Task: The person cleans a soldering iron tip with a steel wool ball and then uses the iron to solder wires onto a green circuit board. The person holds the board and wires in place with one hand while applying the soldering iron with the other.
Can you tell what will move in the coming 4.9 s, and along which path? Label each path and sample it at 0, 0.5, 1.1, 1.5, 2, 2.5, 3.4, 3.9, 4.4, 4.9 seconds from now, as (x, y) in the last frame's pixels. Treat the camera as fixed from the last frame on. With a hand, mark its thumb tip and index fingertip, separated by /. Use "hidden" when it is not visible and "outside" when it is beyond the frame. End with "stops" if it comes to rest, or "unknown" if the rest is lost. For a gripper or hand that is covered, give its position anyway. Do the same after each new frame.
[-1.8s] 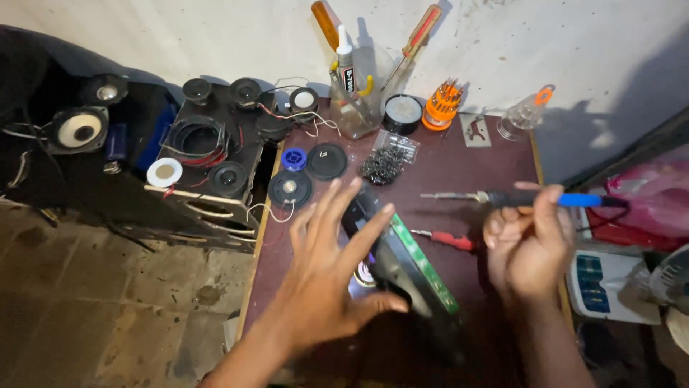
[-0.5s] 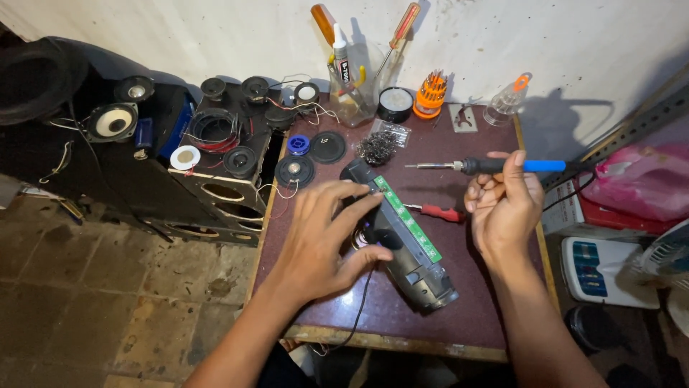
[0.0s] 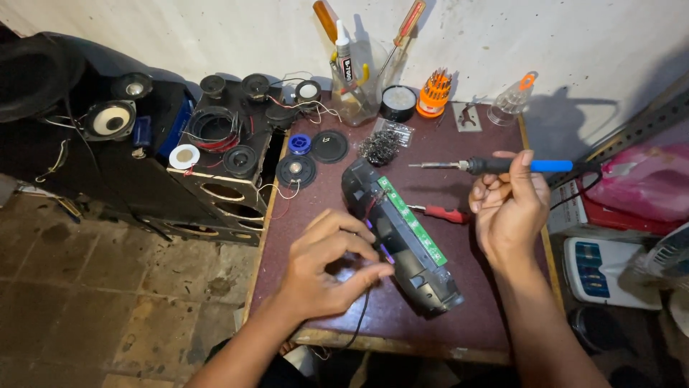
left hand: (393, 270)/(372, 261) (392, 234)/(378, 173) (407, 233)/(391, 182) (404, 231)/(390, 191) (403, 229)/(393, 190) (337, 201)/(337, 190) (334, 238)/(334, 248) (362, 189)/(367, 183) (375, 191)/(378, 186) (379, 200)/(376, 198)

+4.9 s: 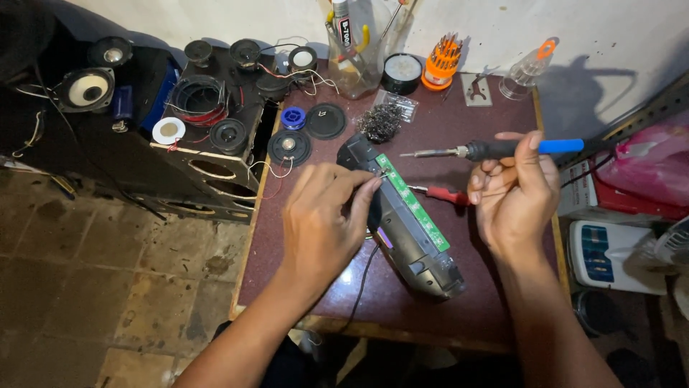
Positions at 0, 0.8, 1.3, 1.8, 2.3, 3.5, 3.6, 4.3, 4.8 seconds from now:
blue-handled soldering iron: (500, 150) (494, 151) (512, 139) (487, 157) (490, 165) (532, 128) (519, 122) (478, 115) (473, 118)
thin piece of solder wire: hidden hidden hidden (421, 189) (438, 201) (360, 140) (360, 140) (367, 147) (368, 145)
left hand: (376, 181)/(373, 178) (375, 180)/(374, 177) (359, 150)/(366, 144) (412, 190)/(417, 190) (431, 200)/(432, 205) (355, 135)/(364, 140) (354, 134)/(363, 139) (366, 142)/(371, 153) (370, 144)/(372, 154)
right hand: (542, 134)/(500, 139) (533, 135)/(493, 139) (550, 134)/(513, 126) (462, 178)/(484, 139) (469, 176)/(491, 146) (572, 116)/(527, 134) (563, 97)/(517, 118) (489, 89)/(470, 112) (485, 95)/(466, 118)

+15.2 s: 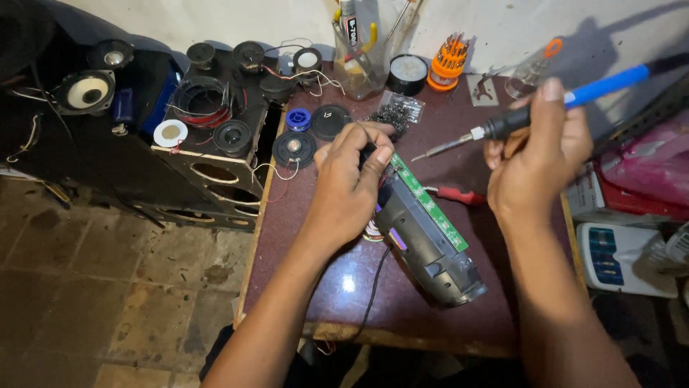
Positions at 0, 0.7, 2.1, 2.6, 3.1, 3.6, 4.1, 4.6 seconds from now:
blue-handled soldering iron: (530, 115) (522, 133) (518, 134) (517, 134) (522, 133) stops
right hand: (551, 88)/(529, 110) (541, 109)/(525, 127) (536, 110)/(519, 123) (536, 110)/(521, 126) stops

